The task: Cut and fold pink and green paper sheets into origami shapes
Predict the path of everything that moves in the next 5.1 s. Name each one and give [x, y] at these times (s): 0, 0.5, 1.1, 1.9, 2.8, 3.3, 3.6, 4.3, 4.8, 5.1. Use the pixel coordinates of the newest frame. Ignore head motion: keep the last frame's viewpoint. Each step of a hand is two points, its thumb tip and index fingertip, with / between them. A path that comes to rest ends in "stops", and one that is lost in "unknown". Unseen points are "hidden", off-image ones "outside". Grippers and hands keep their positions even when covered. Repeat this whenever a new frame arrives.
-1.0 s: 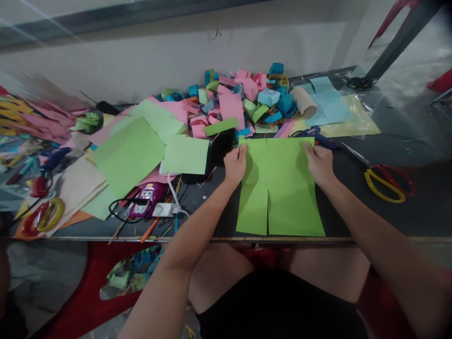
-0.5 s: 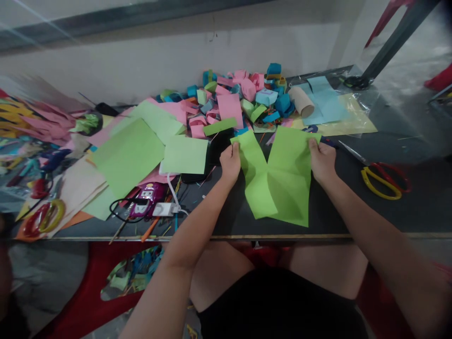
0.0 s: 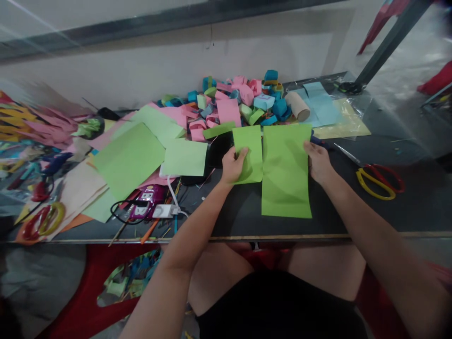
wide green paper sheet: [285, 169] [285, 155] [286, 156] [277, 170] [270, 154] [263, 151] [262, 153] [261, 151] [263, 161] [270, 156]
narrow green paper strip: [248, 164] [244, 154] [206, 147] [202, 141] stops
right hand: [303, 141]/[299, 150] [299, 142]/[304, 157] [303, 140]/[304, 154] [284, 152]/[288, 154] [286, 154]/[285, 159] [276, 163]/[278, 166] [274, 168]/[284, 181] [283, 162]/[285, 160] [281, 170]/[270, 171] [279, 170]/[269, 171]

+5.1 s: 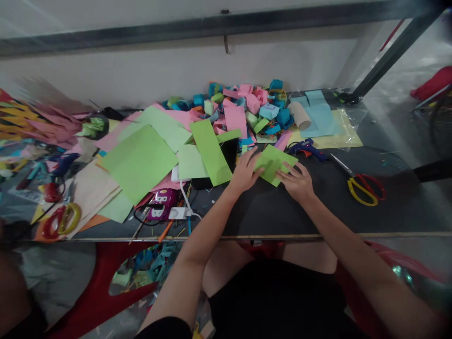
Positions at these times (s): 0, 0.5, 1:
left hand: [263, 170]/[261, 158] [268, 188]/[274, 185] [263, 187]/[270, 183]

